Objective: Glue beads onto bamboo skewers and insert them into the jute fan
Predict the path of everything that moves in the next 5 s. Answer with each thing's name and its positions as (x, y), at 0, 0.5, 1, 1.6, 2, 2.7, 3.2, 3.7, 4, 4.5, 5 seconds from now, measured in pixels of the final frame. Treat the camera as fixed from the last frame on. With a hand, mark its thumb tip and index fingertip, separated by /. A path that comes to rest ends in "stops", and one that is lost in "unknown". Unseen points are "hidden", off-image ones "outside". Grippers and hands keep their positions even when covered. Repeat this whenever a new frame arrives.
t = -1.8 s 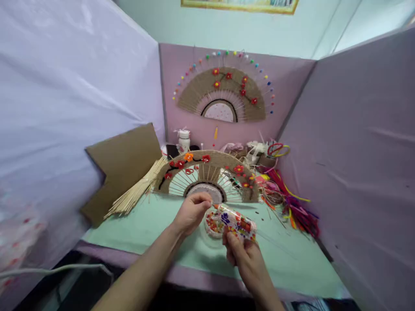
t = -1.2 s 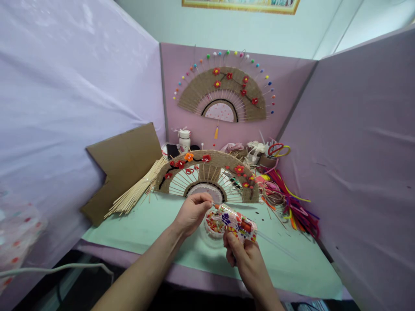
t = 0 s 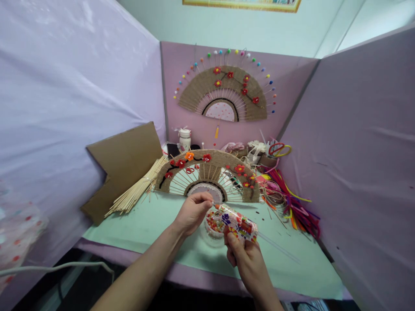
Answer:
floral-patterned hot glue gun: (238, 225) (238, 224) (238, 224) (239, 225) (271, 228) (265, 234) (287, 233) stops
small pinkish-red bead: (213, 203) (213, 203) (213, 203) (213, 201) (213, 186) (224, 143) stops
left hand: (215, 204)/(210, 206) (215, 203)/(211, 206) (215, 204)/(211, 206) (215, 201)/(210, 203) (216, 187)/(209, 187) (226, 145)/(223, 142) (229, 146)/(224, 142) (229, 146)/(223, 143) stops
right hand: (229, 231)/(227, 247) (229, 229)/(227, 246) (230, 231)/(228, 249) (230, 230)/(228, 247) (250, 230)/(247, 227) (270, 244)/(266, 231) (268, 202)/(264, 188) (240, 162)/(238, 154) (238, 155)/(235, 147) (236, 156)/(231, 150) (235, 156)/(231, 150)

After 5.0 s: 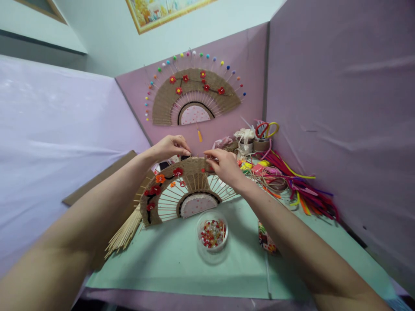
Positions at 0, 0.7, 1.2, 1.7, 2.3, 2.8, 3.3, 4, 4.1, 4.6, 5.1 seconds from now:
left hand: (192, 154)/(189, 153) (192, 154)/(190, 152) (193, 155)/(190, 152) (192, 152)/(191, 151) (192, 152)/(190, 152) (193, 153)/(190, 152) (193, 153)/(190, 152) (193, 152)/(191, 152) (193, 152)/(192, 150) (194, 152)/(191, 152) (157, 153)/(153, 138)

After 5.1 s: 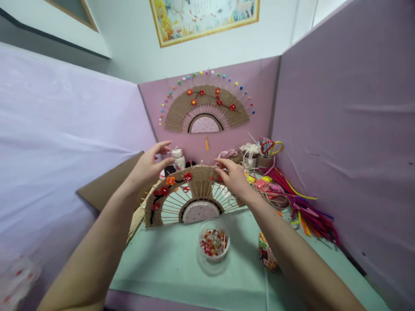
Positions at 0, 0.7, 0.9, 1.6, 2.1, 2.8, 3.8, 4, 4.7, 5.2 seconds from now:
floral-patterned hot glue gun: (266, 253) (266, 253) (266, 253) (265, 254) (289, 246) (307, 259) (300, 259) (297, 259) (267, 258) (215, 247)
small red bead: hidden hidden hidden hidden hidden hidden hidden hidden (212, 227) (193, 223)
left hand: (174, 157)/(170, 143) (169, 227)/(171, 222) (174, 231)/(178, 226) (192, 242)/(190, 224) (200, 226)/(203, 222) (223, 239)/(225, 246) (221, 237)/(221, 241) (220, 240)/(222, 244) (213, 230)/(213, 227) (189, 223)/(192, 218)
right hand: (218, 169)/(213, 161) (270, 229)/(267, 213) (297, 268)/(288, 245) (280, 263)/(275, 246) (297, 256)/(293, 252) (304, 270)/(298, 264) (298, 272)/(289, 265) (295, 272)/(286, 264) (268, 265)/(262, 261) (219, 259)/(223, 265)

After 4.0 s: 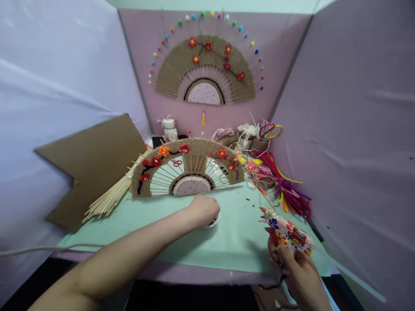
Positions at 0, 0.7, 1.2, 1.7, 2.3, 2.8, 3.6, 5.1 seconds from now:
floral-patterned hot glue gun: (288, 232) (266, 231) (218, 222) (190, 222) (195, 225) (197, 226) (199, 226) (202, 226)
small red bead: hidden (206, 202) (188, 196) (182, 199) (180, 202) stops
left hand: (209, 212)/(210, 216) (207, 204)/(206, 201) (184, 196)/(186, 192) (180, 198)/(183, 195) (179, 200)/(182, 201) (182, 202)/(183, 202) stops
right hand: (276, 240)/(266, 233) (257, 236)/(248, 231) (213, 230)/(214, 234) (195, 233)/(199, 230) (199, 234)/(200, 230) (200, 235)/(200, 228) (202, 234)/(200, 236) (204, 235)/(205, 249)

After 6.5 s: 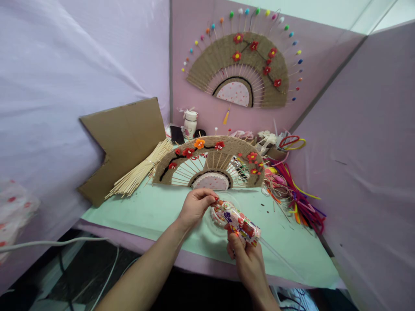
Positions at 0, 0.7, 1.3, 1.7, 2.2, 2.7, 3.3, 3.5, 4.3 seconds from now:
floral-patterned hot glue gun: (240, 224) (240, 224) (240, 223) (240, 223) (241, 223) (260, 225) stops
small red bead: (217, 199) (217, 200) (217, 199) (217, 200) (216, 197) (196, 140) (200, 129) stops
left hand: (220, 198)/(216, 198) (220, 198)/(216, 199) (220, 199)/(216, 199) (220, 199)/(216, 198) (220, 197)/(216, 198) (195, 139)/(197, 141) (201, 128)/(198, 129) stops
right hand: (230, 231)/(225, 228) (230, 232)/(225, 235) (229, 232)/(225, 239) (230, 231)/(226, 241) (233, 233)/(228, 239) (250, 231)/(238, 231) (258, 230)/(243, 230) (259, 230)/(243, 230) (257, 229)/(242, 235)

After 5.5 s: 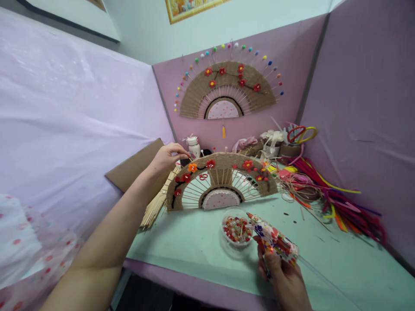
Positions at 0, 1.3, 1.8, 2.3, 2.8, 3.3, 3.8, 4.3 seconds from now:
right hand: (266, 246)/(255, 249) (264, 247)/(257, 260) (264, 247)/(257, 260) (265, 246)/(256, 253) (266, 246)/(254, 247) (266, 246)/(255, 252) (265, 247)/(256, 256) (265, 247)/(258, 262)

